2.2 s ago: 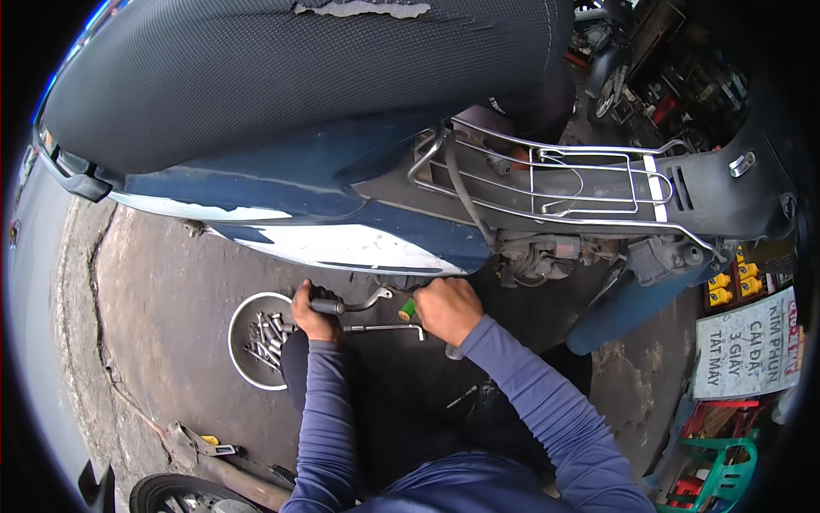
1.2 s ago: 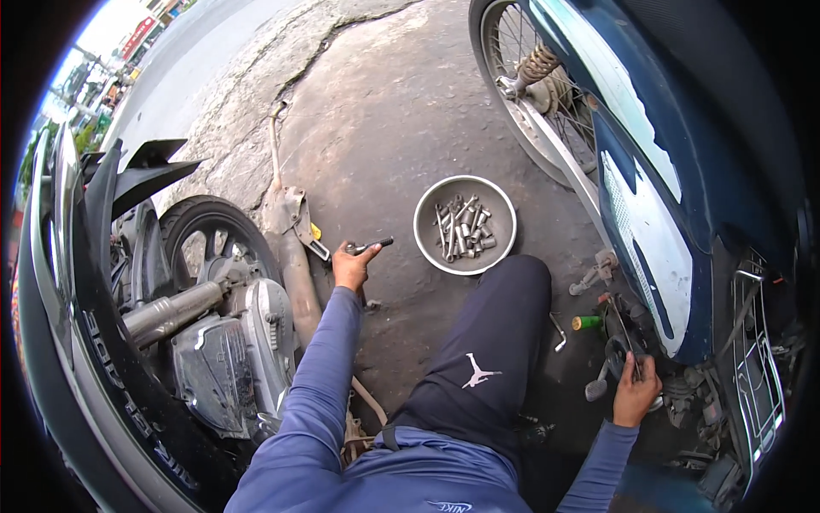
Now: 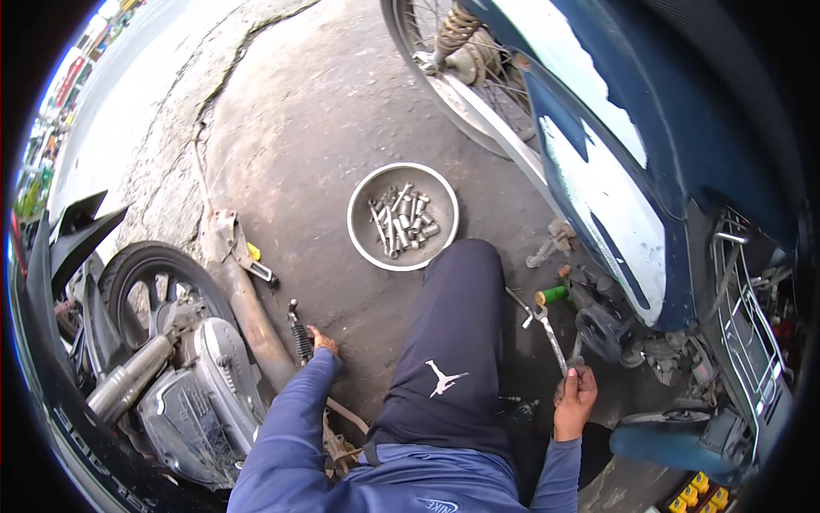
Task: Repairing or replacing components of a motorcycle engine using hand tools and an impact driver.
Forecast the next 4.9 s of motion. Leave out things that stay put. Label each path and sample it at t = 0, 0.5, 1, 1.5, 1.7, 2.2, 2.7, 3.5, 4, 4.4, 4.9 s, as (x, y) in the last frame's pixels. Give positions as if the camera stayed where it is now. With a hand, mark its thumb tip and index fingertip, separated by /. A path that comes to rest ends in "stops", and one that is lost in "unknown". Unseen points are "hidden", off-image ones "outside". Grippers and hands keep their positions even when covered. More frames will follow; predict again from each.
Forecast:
teal cordless impact driver: (516, 413) (516, 413) (516, 413) (516, 413) (516, 413) (514, 415) (560, 446) (570, 452) stops
small steel wrench: hidden hidden hidden hidden hidden hidden hidden hidden (509, 380) (547, 349) (466, 256)
left hand: (334, 353)/(328, 346) (399, 221)/(406, 222) (566, 341)/(555, 345) (566, 335)/(552, 337) (578, 339)/(568, 333) (500, 396)/(494, 388) (492, 390)/(491, 379) (502, 306)/(490, 299) (492, 304)/(486, 296) (546, 349)/(542, 355) (472, 248)/(461, 259)
right hand: (572, 367)/(568, 371) (541, 396)/(546, 380) (595, 389)/(591, 386) (606, 382)/(605, 384) (594, 390)/(596, 388) (508, 435)/(518, 418) (543, 460)/(561, 448) (499, 410)/(495, 408) (509, 396)/(508, 397) (544, 418)/(544, 416) (575, 429)/(572, 427)

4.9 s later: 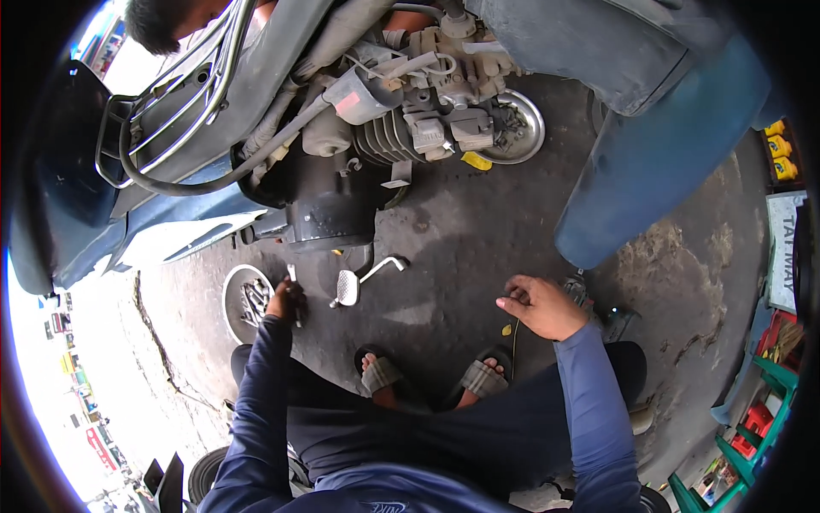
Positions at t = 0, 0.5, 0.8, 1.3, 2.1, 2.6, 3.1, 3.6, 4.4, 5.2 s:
teal cordless impact driver: (577, 294) hidden hidden hidden hidden (568, 302) (582, 297) (497, 300) (502, 297) (492, 307)
L-shaped socket wrench: (370, 273) (370, 273) (370, 273) (334, 303) (284, 292) (274, 303) (260, 325) (230, 347) (218, 338) (196, 348)
round metal bowl of sockets: (250, 303) (250, 303) (250, 303) (250, 303) (250, 303) (293, 310) (303, 308) (278, 332) (267, 336) (267, 336)
left hand: (288, 278)/(295, 290) (319, 306)/(292, 305) (364, 299)/(355, 278) (320, 320)/(327, 306) (314, 297)/(307, 283) (269, 294)/(272, 285) (270, 328)/(270, 334) (270, 358)/(262, 352) (299, 306)/(293, 304) (273, 331)/(271, 327)
right hand: (503, 299)/(513, 293) (483, 290)/(493, 283) (461, 301)/(473, 288) (472, 293)/(483, 283) (469, 294)/(481, 284) (558, 298)/(573, 280) (584, 324)/(599, 298) (517, 325)/(519, 289) (521, 325)/(526, 295) (502, 327)/(513, 294)

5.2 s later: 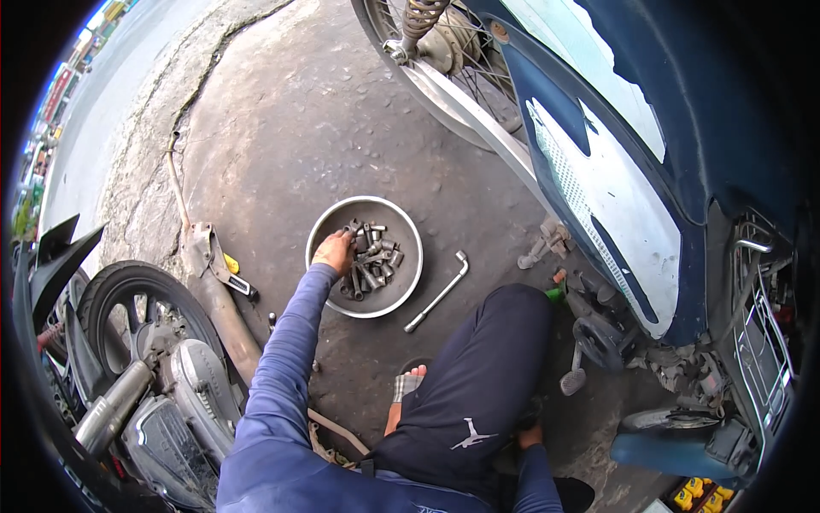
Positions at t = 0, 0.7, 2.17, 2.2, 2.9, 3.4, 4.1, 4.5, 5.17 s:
teal cordless impact driver: (528, 417) (522, 414) (517, 379) (517, 378) (517, 374) (521, 375) (521, 376) (525, 377) (518, 378)
bunch of steel wrenches: hidden hidden (343, 235) (343, 235) (343, 235) (336, 236) (323, 243) (326, 242) (346, 254)
left hand: (359, 248)/(356, 238) (355, 262)/(324, 251) (344, 258)/(341, 254) (344, 260)/(341, 256) (388, 281)/(368, 266) (352, 255)/(335, 245) (331, 254)/(329, 241) (328, 250)/(328, 239) (416, 306)/(404, 305)
right hand: (511, 429)/(531, 414) (517, 425)/(529, 412) (510, 395)/(522, 379) (511, 395)/(522, 379) (512, 392)/(517, 379) (514, 396)/(518, 382) (514, 396)/(521, 382) (517, 399)/(522, 385) (511, 402)/(514, 386)

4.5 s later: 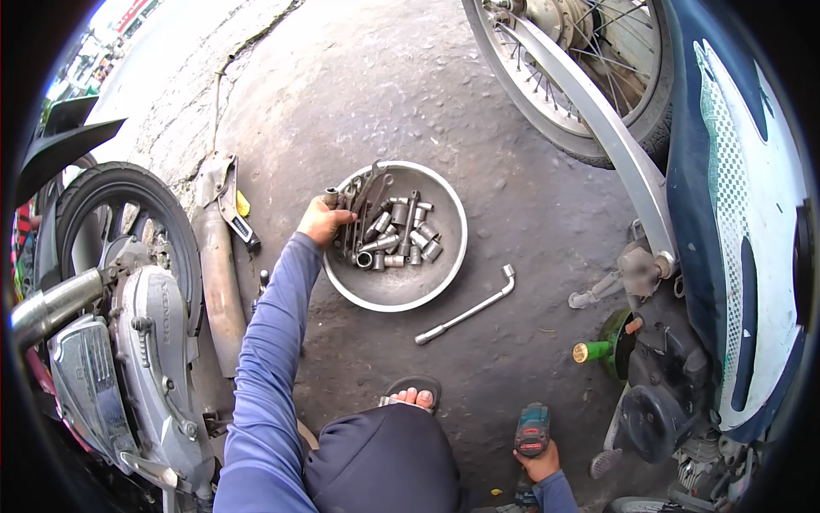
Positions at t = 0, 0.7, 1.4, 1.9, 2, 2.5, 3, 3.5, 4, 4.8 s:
teal cordless impact driver: (532, 431) (526, 432) (495, 445) (494, 436) (495, 436) (473, 426) stops
bunch of steel wrenches: (355, 208) (373, 226) (373, 226) (340, 213) (323, 210) (320, 229) (310, 234) (323, 228) (344, 220) (369, 222)
long dark socket extension: (409, 222) (409, 222) (409, 222) (409, 222) (409, 222) (409, 222) (409, 222) (409, 222) (377, 246) (357, 249)
left hand: (354, 217)/(358, 205) (439, 314)/(425, 310) (460, 316)/(467, 289) (351, 223)/(351, 221) (335, 220)/(336, 221) (331, 224)/(339, 220) (318, 239)/(326, 217) (338, 238)/(338, 219) (361, 229)/(358, 221) (376, 259)/(372, 238)
right hand: (514, 454)/(525, 439) (510, 457)/(519, 439) (511, 455)/(517, 433) (503, 453)/(519, 432) (502, 452)/(518, 431) (414, 295)/(425, 271) (426, 283)/(422, 267) (444, 240)/(458, 234) (404, 263)/(405, 247) (434, 240)/(440, 235)

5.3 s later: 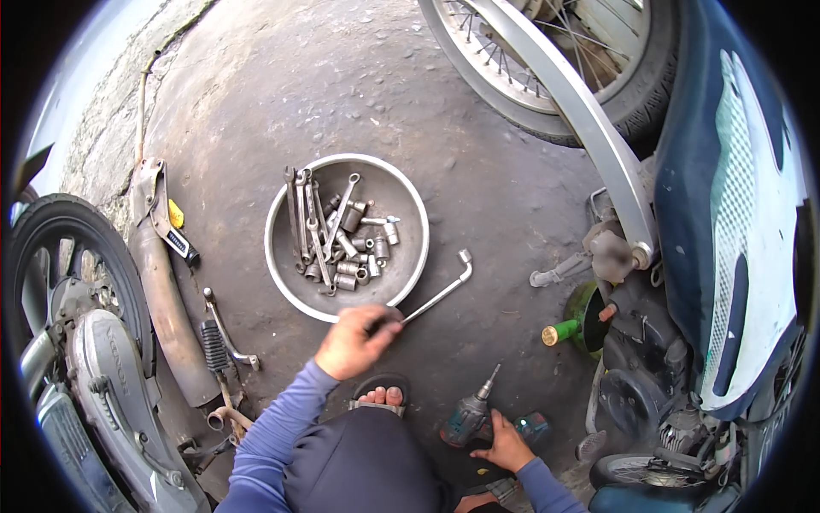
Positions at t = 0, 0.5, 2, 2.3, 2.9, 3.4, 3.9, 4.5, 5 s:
teal cordless impact driver: (469, 422) (455, 440) (481, 507) outside outside (523, 494) (548, 462) (544, 469) (580, 486)
long dark socket extension: (381, 324) hidden (608, 442) (643, 441) (644, 437) (644, 414) (655, 403) (652, 405) hidden
left hand: (386, 316)/(390, 306) (315, 289)/(324, 276) (610, 432)/(612, 394) (555, 427)/(558, 397) (473, 274)/(481, 270) (483, 296)/(484, 282) (578, 409)/(564, 390) (609, 485)/(626, 443) (660, 409)/(670, 398)
right hand: (477, 434)/(496, 402) (470, 455)/(482, 425) outside/(534, 477) (529, 509)/(564, 484) (525, 505)/(550, 484) (529, 501)/(572, 469) (543, 476)/(581, 443) (545, 479)/(573, 454) (541, 477)/(583, 441)

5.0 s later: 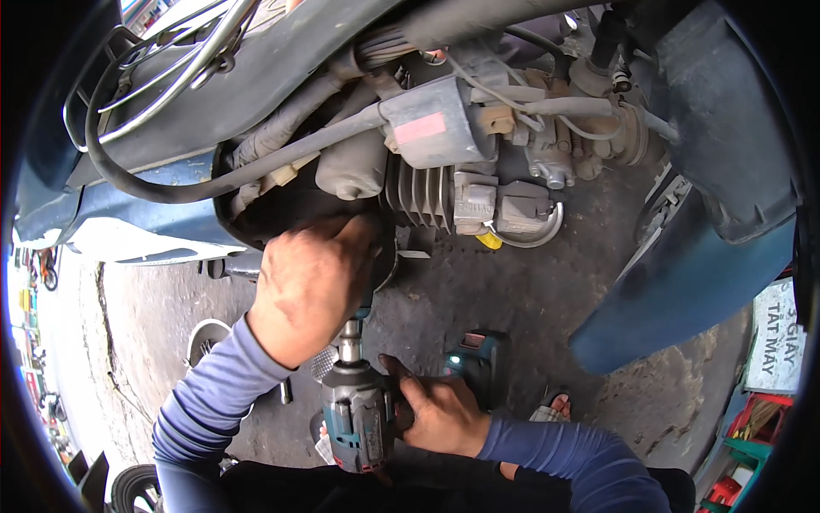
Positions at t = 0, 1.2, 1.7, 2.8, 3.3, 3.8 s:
teal cordless impact driver: (360, 416) (371, 474) (302, 428) (341, 425) (264, 404) (248, 390)
long dark socket extension: hidden (336, 335) (297, 279) (310, 274) (215, 281) (206, 283)
left hand: (368, 257)/(363, 233) (318, 334)/(364, 340) (280, 308)/(316, 341) (283, 278)/(310, 346) (215, 286)/(240, 324) (205, 408)/(229, 332)
right hand: (393, 418)/(390, 355) (421, 461)/(400, 420) (338, 448)/(340, 393) (362, 427)/(381, 382) (288, 432)/(272, 385) (274, 423)/(277, 360)

